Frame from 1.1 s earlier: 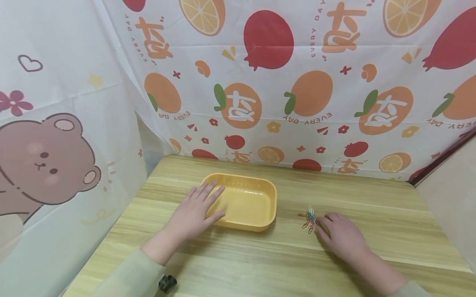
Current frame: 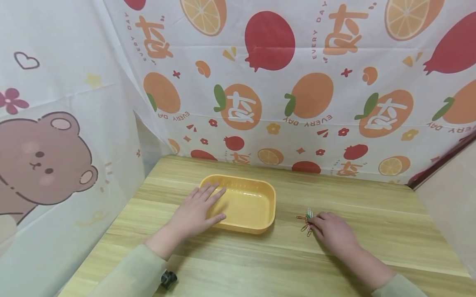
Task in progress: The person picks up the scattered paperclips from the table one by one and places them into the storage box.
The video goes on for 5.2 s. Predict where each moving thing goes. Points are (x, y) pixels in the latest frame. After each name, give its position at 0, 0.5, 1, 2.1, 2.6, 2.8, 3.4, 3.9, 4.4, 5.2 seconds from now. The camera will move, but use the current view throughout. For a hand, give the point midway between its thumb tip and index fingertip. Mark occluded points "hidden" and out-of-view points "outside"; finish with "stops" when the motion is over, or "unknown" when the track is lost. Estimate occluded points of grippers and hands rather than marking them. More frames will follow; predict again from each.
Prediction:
right hand: (297, 226) (296, 226) (298, 224) (303, 223) stops

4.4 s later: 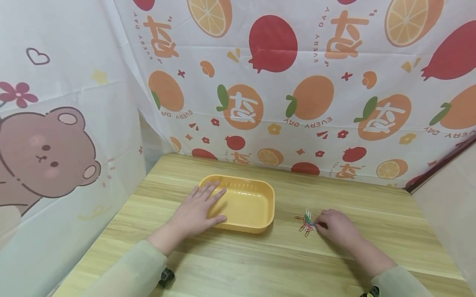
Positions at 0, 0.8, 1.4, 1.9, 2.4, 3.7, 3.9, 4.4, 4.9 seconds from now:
blue paperclip: (312, 224) (312, 224) (308, 216) (294, 206) (277, 200) (242, 207) stops
right hand: (303, 227) (303, 226) (300, 220) (285, 211) (266, 202) (231, 211) (231, 212) (232, 212) (229, 206)

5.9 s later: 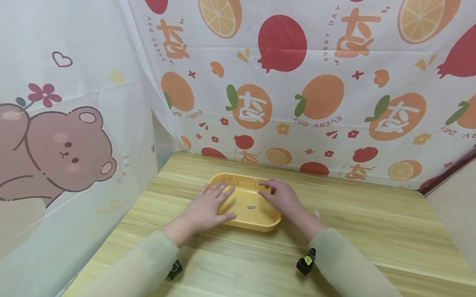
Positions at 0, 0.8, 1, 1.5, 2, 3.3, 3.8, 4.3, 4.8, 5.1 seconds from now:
right hand: (246, 189) (271, 194) (282, 199) (303, 214) (309, 221) (306, 228) (307, 227) stops

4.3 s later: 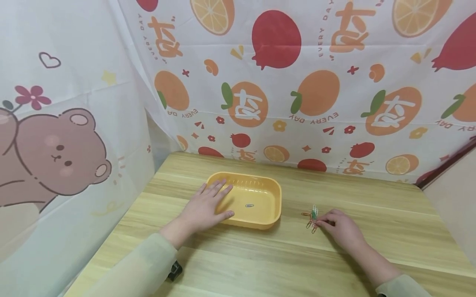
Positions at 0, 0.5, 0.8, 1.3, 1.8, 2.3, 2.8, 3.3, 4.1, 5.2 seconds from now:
pink paperclip: (313, 222) (315, 222) (315, 221) (314, 217) (312, 210) (301, 206) (283, 198) (264, 191) (246, 195) (249, 201)
right hand: (305, 224) (307, 223) (308, 223) (305, 220) (302, 211) (291, 206) (272, 199) (253, 191) (236, 197) (237, 204)

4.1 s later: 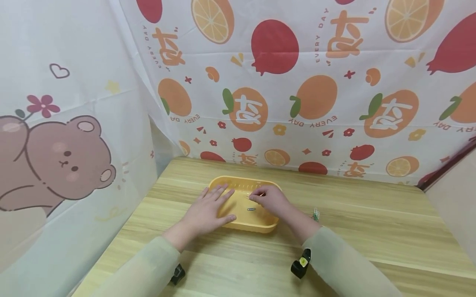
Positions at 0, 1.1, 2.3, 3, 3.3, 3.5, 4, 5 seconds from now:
right hand: (237, 200) (239, 207) (239, 197) (259, 195) (271, 197) (279, 201) (299, 213) (311, 226)

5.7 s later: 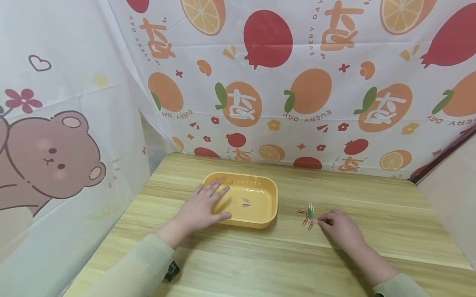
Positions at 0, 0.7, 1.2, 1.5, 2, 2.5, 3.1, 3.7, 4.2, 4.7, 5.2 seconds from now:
pink paperclip: (314, 222) (314, 222) (314, 222) (314, 222) (315, 222) (316, 222) (315, 222) (316, 221) (315, 219) (311, 212) (299, 205)
right hand: (307, 224) (308, 224) (308, 225) (309, 227) (308, 226) (308, 224) (308, 224) (308, 223) (307, 221) (301, 215) (288, 206)

